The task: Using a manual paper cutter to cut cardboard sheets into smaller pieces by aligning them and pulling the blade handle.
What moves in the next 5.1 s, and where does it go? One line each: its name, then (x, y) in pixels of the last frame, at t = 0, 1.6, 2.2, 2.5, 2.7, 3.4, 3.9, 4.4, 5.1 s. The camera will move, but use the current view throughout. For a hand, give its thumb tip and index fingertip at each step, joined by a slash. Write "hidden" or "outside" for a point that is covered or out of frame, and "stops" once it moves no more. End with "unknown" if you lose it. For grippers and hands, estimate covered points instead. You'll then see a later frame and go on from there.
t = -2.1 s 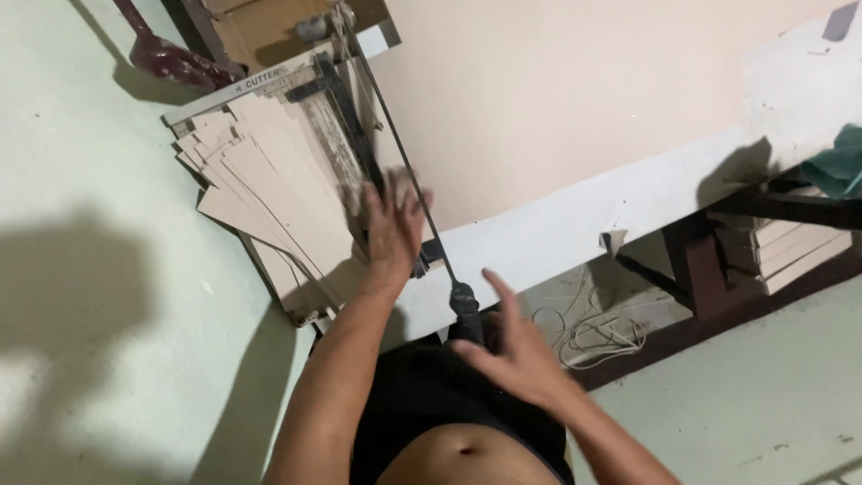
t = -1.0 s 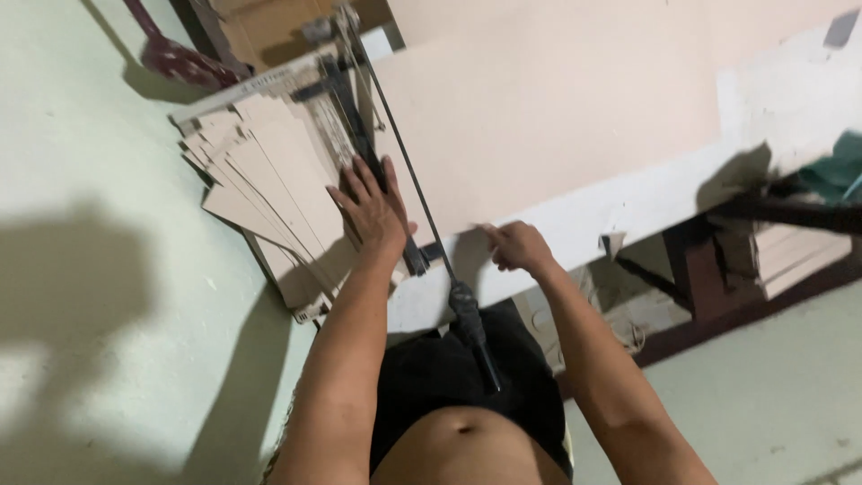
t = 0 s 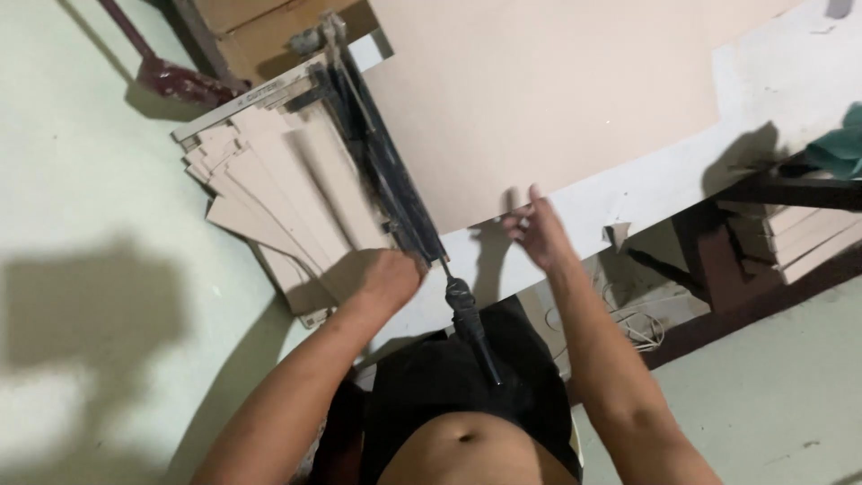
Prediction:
beige cardboard sheet: (539, 104) (539, 104) (621, 149) (628, 105) (631, 88) (561, 115) (523, 117) (503, 108) (503, 108)
narrow cardboard strip: hidden (379, 155) (304, 198) (301, 188) stops
left hand: (422, 268)/(415, 277) (434, 252)/(435, 245) (378, 284)/(373, 258) (389, 299)/(384, 284) (391, 327)/(381, 309) (401, 333)/(394, 311) (404, 233)/(385, 199) (404, 222)/(371, 165) (398, 187)/(411, 178)
right hand: (516, 204)/(521, 204) (494, 258)/(504, 232) (756, 166)/(770, 185) unknown

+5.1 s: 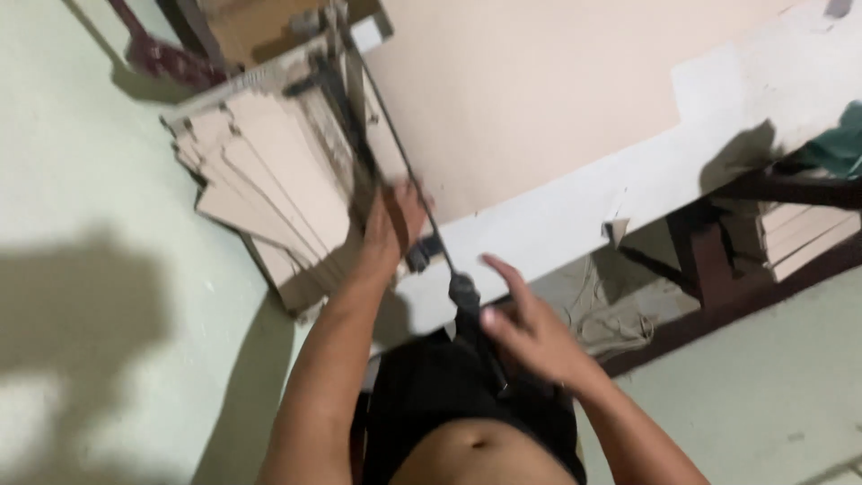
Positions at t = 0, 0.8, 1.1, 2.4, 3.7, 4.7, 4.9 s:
cutter blade arm with black handle: (470, 313) (471, 322) (471, 322) (471, 322) (471, 322) (471, 322) (459, 293)
beige cardboard sheet: (525, 94) (507, 109) (502, 105) (509, 126) (497, 111) stops
narrow cardboard strip: (384, 141) (302, 169) (302, 169) hidden hidden hidden hidden
narrow cardboard strip: hidden hidden hidden hidden (387, 195) (333, 163) (333, 163)
left hand: (400, 184)/(413, 175) (421, 234)/(387, 170) (433, 231)/(375, 164) (384, 252)/(395, 228) (423, 263)/(420, 265) (412, 228)/(378, 160) (415, 228)/(382, 161)
right hand: (483, 309)/(488, 254) (498, 201)/(497, 226) (469, 259)/(464, 234) (491, 218)/(489, 234) (511, 208)/(527, 211) (465, 293)/(467, 250) (459, 315)/(462, 268)

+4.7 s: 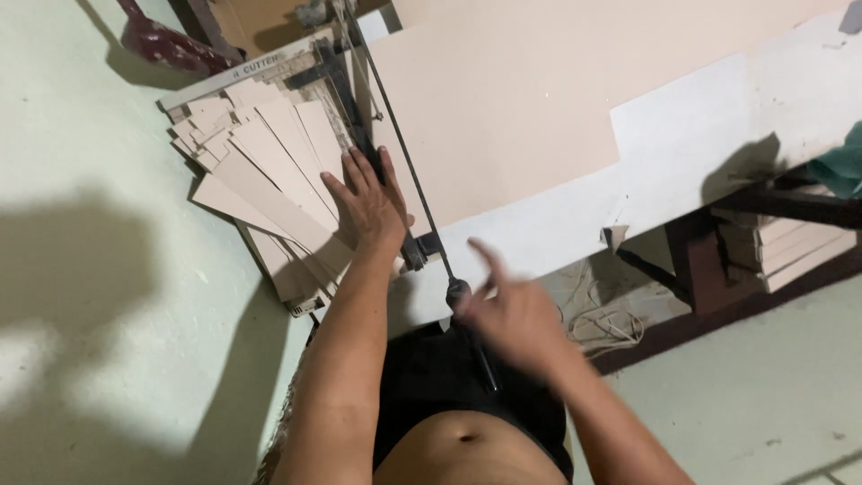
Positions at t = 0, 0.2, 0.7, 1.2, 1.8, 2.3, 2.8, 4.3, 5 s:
cutter blade arm with black handle: (466, 317) (454, 290) (467, 317) (467, 317) (467, 317) (462, 311) (462, 316) (462, 316) (466, 321)
beige cardboard sheet: (492, 108) (492, 108) (492, 108) (491, 135) (477, 117) (477, 117) (487, 119) (472, 129) (456, 133)
narrow cardboard strip: hidden (387, 137) (389, 158) (326, 163) (326, 163) (326, 163) (326, 163) hidden hidden
narrow cardboard strip: hidden hidden hidden hidden hidden (386, 132) (386, 157) (331, 175) hidden
left hand: (409, 222)/(377, 151) (412, 222)/(381, 153) (433, 252)/(431, 256) (395, 244)/(388, 208) (411, 215)/(372, 145) (408, 213)/(409, 166) (416, 247)/(416, 248) (418, 222)/(400, 178) (395, 215)/(385, 178)
right hand: (460, 295)/(464, 251) (453, 313)/(458, 266) (497, 233)/(500, 229) (487, 221)/(484, 236) (443, 303)/(464, 248) (453, 332)/(477, 265) (521, 189)/(523, 195) (452, 334)/(470, 275) (482, 218)/(481, 231)

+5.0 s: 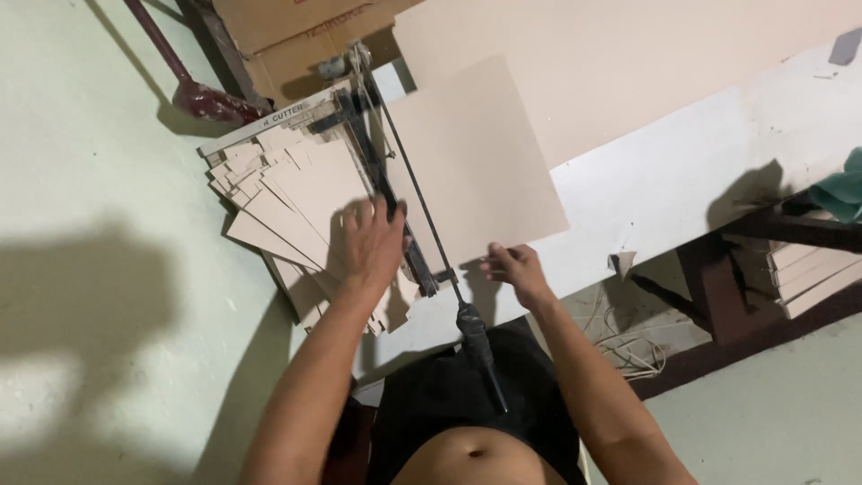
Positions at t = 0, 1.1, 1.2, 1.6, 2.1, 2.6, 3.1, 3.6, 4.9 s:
cutter blade arm with black handle: (478, 342) (478, 333) (478, 338) (478, 338) (478, 338) (469, 310) (478, 340) stops
beige cardboard sheet: (465, 164) (468, 151) (468, 151) (464, 179) (446, 158) (463, 148) (454, 154) (440, 174) (445, 173)
narrow cardboard strip: hidden (401, 171) (396, 185) (347, 192) (347, 192) (347, 192) hidden hidden hidden
narrow cardboard strip: hidden hidden hidden hidden hidden (404, 167) (368, 207) (347, 188) hidden
left hand: (409, 241)/(400, 206) (420, 243)/(433, 219) (403, 239)/(415, 231) (402, 271)/(406, 246) (427, 244)/(391, 189) (425, 245)/(396, 180) (426, 289)/(422, 296) (426, 242)/(400, 193) (418, 299)/(416, 300)
right hand: (492, 243)/(490, 255) (478, 316)/(484, 292) (488, 271)/(490, 271) (513, 245)/(518, 251) (481, 237)/(485, 262) (470, 323)/(473, 278) (516, 217)/(535, 182) (510, 229)/(508, 200) (498, 241)/(509, 203)

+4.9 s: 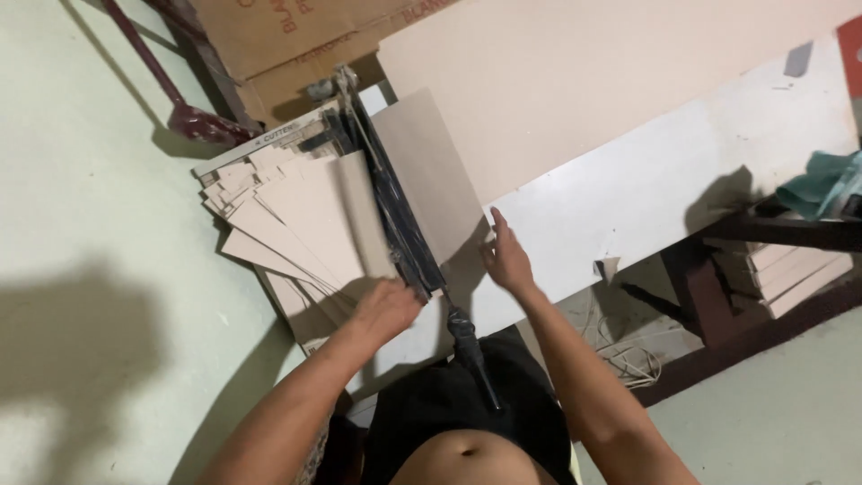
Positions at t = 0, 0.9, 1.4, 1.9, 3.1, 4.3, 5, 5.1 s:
cutter blade arm with black handle: (467, 345) (467, 345) (462, 330) (469, 345) (457, 303) (470, 337) stops
beige cardboard sheet: (431, 182) (420, 186) (420, 186) (426, 181) (416, 170) (412, 178) (391, 193) (391, 190)
black cutter clamp bar: (381, 209) (373, 199) (375, 206) (383, 214) (372, 192) (374, 204) stops
narrow cardboard strip: (368, 218) (338, 203) (338, 203) hidden hidden hidden hidden hidden
narrow cardboard strip: hidden hidden (390, 193) (345, 219) (328, 201) stops
left hand: (410, 306)/(407, 307) (418, 255)/(382, 195) (417, 254)/(392, 197) (394, 295)/(398, 299) (416, 256)/(385, 193) (384, 299)/(392, 286) (395, 290)/(394, 275) (392, 282)/(391, 264)
right hand: (485, 246)/(494, 209) (463, 265)/(475, 233) (458, 343)/(468, 289) (473, 241)/(470, 214) (460, 322)/(464, 284) (441, 245)/(457, 229) (430, 227)/(425, 218) (428, 226)/(423, 214)

